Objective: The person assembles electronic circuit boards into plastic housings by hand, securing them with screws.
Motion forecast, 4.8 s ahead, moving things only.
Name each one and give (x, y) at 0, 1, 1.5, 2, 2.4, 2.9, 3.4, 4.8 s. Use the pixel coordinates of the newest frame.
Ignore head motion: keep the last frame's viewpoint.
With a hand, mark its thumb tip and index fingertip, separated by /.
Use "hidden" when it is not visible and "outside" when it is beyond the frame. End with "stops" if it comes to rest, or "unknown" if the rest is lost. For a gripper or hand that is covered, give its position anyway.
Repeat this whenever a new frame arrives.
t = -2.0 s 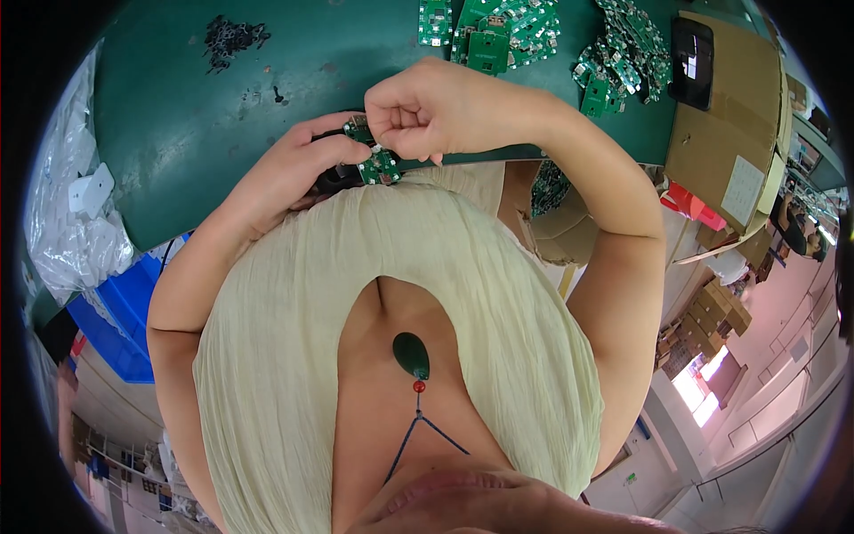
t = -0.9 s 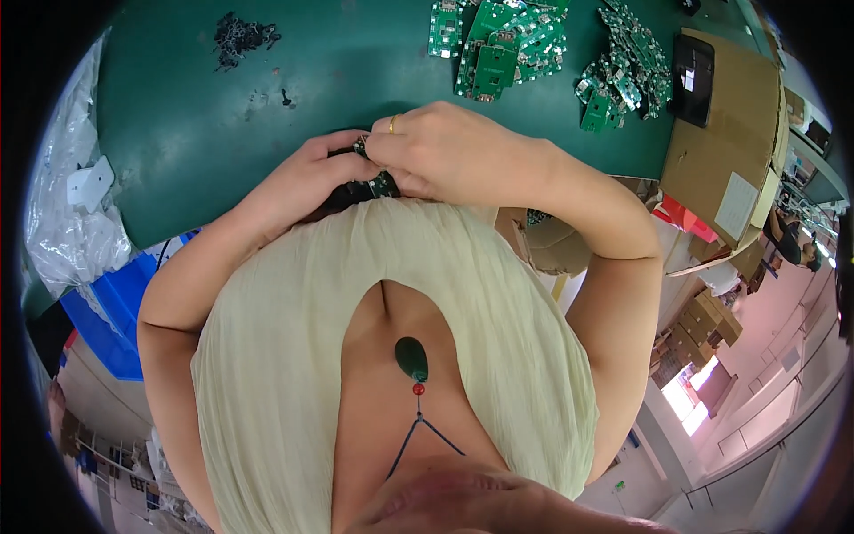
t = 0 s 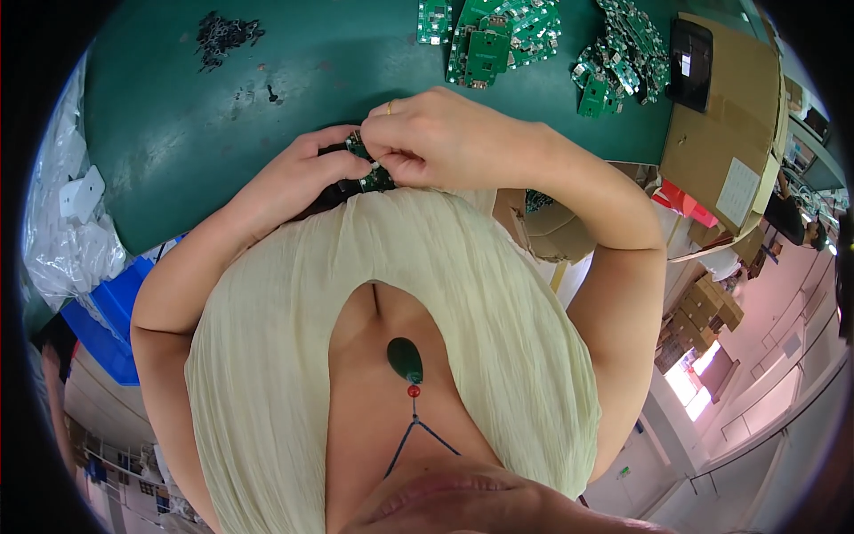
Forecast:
black plastic housing: (336, 180) (330, 84) (323, 38) (325, 50) (328, 46) (310, 38) (320, 43) (248, 41)
green circuit board: (368, 163) (349, 65) (358, 37) (389, 47) (331, 88) (322, 88) (317, 62) (248, 35)
left hand: (367, 160)/(382, 146) (327, 56)/(343, 16) (271, 10)/outside (283, 23)/outside (326, 41)/(338, 2) (331, 48)/(326, 4) (316, 43)/(329, 8) (280, 33)/outside
right hand: (396, 160)/(399, 153) (350, 116)/(353, 44) (374, 81)/(387, 21) (372, 105)/outside (331, 142)/(318, 44) (346, 94)/(348, 71) (357, 70)/(338, 55) (295, 56)/outside

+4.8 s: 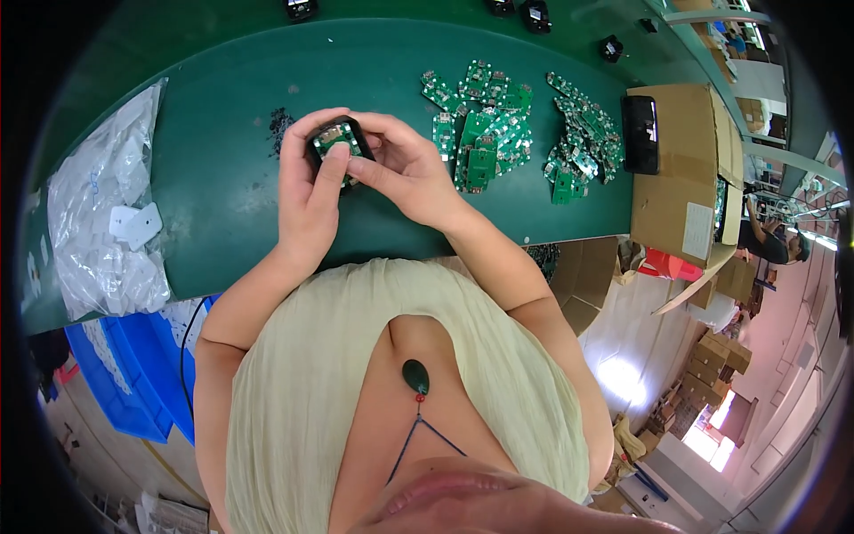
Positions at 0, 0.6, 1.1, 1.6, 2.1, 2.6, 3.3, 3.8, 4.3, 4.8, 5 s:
black plastic housing: (339, 151) (197, 19) (167, 30) stops
green circuit board: (339, 147) (199, 18) (167, 30) stops
black plastic housing: (302, 9) (302, 9) (298, 6) (336, 170) (348, 143) (359, 139) (369, 175) (359, 159) (364, 170) (356, 175) (358, 174)
green circuit board: hidden hidden hidden hidden hidden (457, 105) (401, 133) (391, 154) (394, 149) (384, 156) (384, 157)
left hand: (344, 147)/(342, 111) (188, 29)/(193, 28) (165, 43)/(152, 63) (336, 176)/(345, 138) (354, 151)/(361, 134) (368, 141)/(370, 127) (381, 162)/(388, 148) (365, 141)/(370, 136) (375, 152)/(380, 136) (385, 157)/(380, 143) (387, 158)/(382, 143)
right hand: (353, 166)/(343, 115) (309, 31)/(319, 8) (309, 3)/(317, 2) (360, 157)/(354, 137) (433, 99)/(442, 80) (453, 105)/(460, 96) (414, 157)/(413, 147) (417, 173)/(428, 151) (416, 162)/(425, 145) (412, 152)/(424, 120) (399, 151)/(403, 131)

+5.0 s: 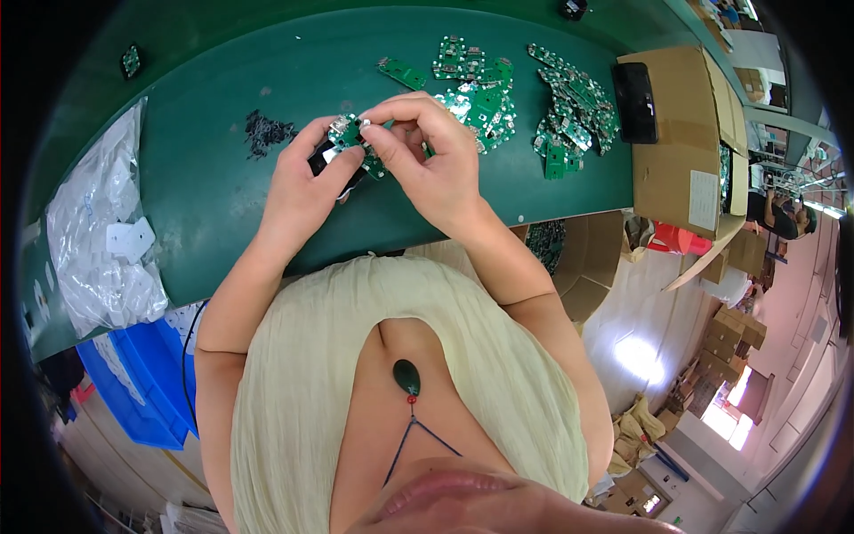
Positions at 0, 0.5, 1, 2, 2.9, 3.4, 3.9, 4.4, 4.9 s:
left hand: (361, 145)/(356, 131) (359, 152)/(358, 135) (351, 146)/(349, 129) (355, 139)/(350, 124) (355, 143)/(360, 145) (357, 143)/(362, 145) (357, 143)/(362, 144) (359, 148)/(364, 150) (352, 145)/(358, 144)
right hand: (368, 136)/(370, 115) (370, 125)/(373, 112) (387, 126)/(384, 117) (388, 144)/(379, 137) (388, 141)/(382, 132) (390, 146)/(379, 133) (392, 145)/(384, 132) (394, 153)/(380, 141) (387, 148)/(372, 138)

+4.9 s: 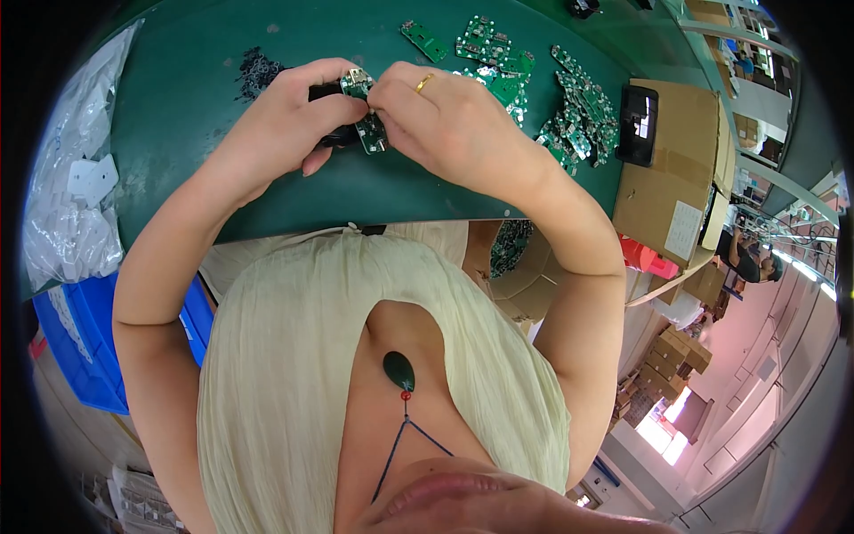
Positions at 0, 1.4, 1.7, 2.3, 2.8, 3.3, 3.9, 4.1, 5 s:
black plastic housing: (334, 113) (322, 71) (357, 67) (349, 67) (344, 60) (323, 37) (299, 51) (300, 34) hidden
green circuit board: (364, 109) (360, 87) (354, 79) (355, 73) (348, 62) (324, 35) (292, 59) (289, 46) hidden
left hand: (366, 102)/(370, 103) (338, 75)/(342, 27) (314, 61)/(343, 32) (306, 56)/(333, 25) (320, 62)/(328, 18) (314, 28)/outside (286, 37)/(302, 8) (282, 25)/outside outside
right hand: (399, 114)/(390, 100) (379, 95)/(381, 83) (370, 88)/(374, 78) (372, 83)/(372, 73) (362, 67)/(371, 48) (326, 55)/(343, 0) (321, 45)/(324, 13) (314, 27)/outside outside

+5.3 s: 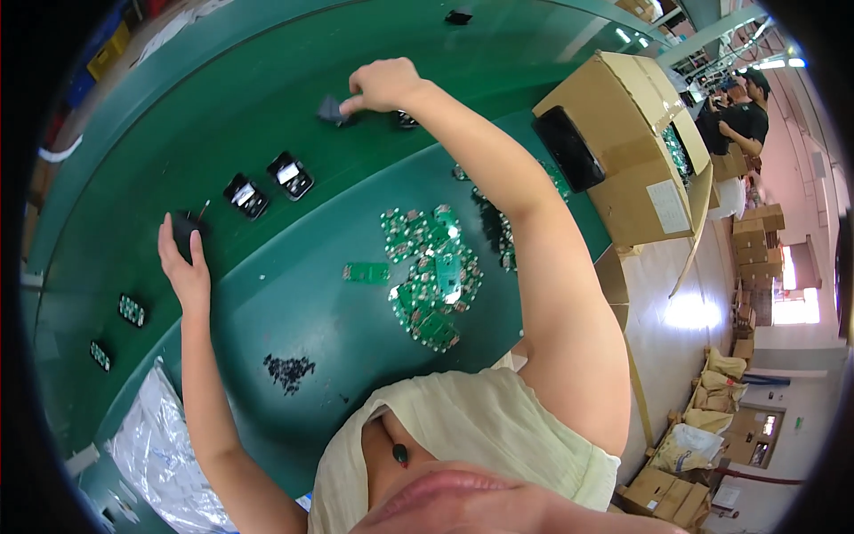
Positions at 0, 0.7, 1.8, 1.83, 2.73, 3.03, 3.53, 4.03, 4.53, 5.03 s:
black plastic housing: (185, 232) (234, 192) (249, 181) (247, 181) (354, 160) (352, 228) (382, 423) (364, 417) (327, 387) (339, 391)
green circuit board: (366, 272) (366, 272) (366, 272) (366, 272) (366, 272) (366, 272) (366, 272) (366, 272) (345, 289) (345, 383)
black plastic housing: (246, 196) (255, 188) (259, 194) (258, 195) (375, 146) (365, 149) stops
black plastic housing: (291, 176) (291, 176) (290, 180) (288, 182) (400, 136) (387, 143) stops
black plastic housing: (334, 109) (445, 102) stops
black plastic housing: (458, 17) (479, 18) (538, 60) (536, 65) (523, 83) stops
left hand: (196, 227)/(172, 210) (219, 224)/(203, 191) (223, 222)/(207, 189) (232, 215)/(217, 181) (370, 162)/(351, 121) (372, 244)/(311, 191) (359, 414)/(342, 375) (361, 425)/(365, 396) (331, 371)/(325, 348) (340, 361)/(323, 346)
right hand: (352, 98)/(365, 80) (464, 24)/(459, 6) (526, 59)/(520, 52) (537, 65)/(532, 58) (438, 108)/(431, 81) (366, 220)/(360, 177) (385, 394)/(380, 394) (364, 379)/(353, 371) (357, 290)/(352, 279) (362, 375)/(356, 359)

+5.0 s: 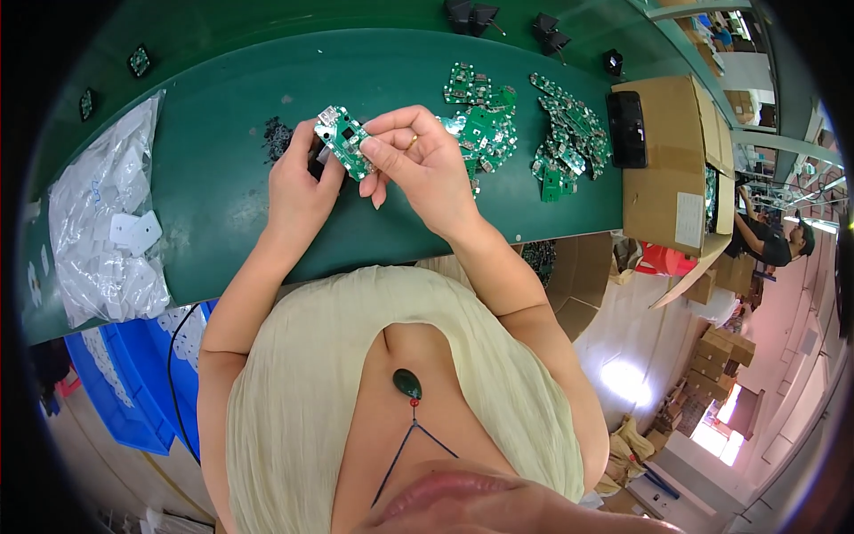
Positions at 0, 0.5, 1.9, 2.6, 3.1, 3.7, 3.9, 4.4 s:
black plastic housing: (328, 158) (336, 157) (330, 190) (328, 199) (330, 195) (330, 178) (325, 175) (320, 172)
green circuit board: (346, 142) (351, 150) (354, 168) (353, 181) (354, 177) (349, 164) (343, 161) (331, 153)
left hand: (340, 146)/(333, 124) (345, 153)/(339, 126) (345, 161)/(348, 142) (349, 177)/(347, 162) (350, 173)/(345, 153) (348, 168)/(343, 136) (343, 167)/(341, 135) (338, 163)/(335, 137)
right hand: (371, 140)/(371, 128) (370, 149)/(374, 140) (359, 146)/(365, 142) (381, 175)/(377, 164) (380, 172)/(377, 161) (371, 164)/(374, 153) (365, 168)/(366, 155) (360, 172)/(358, 153)

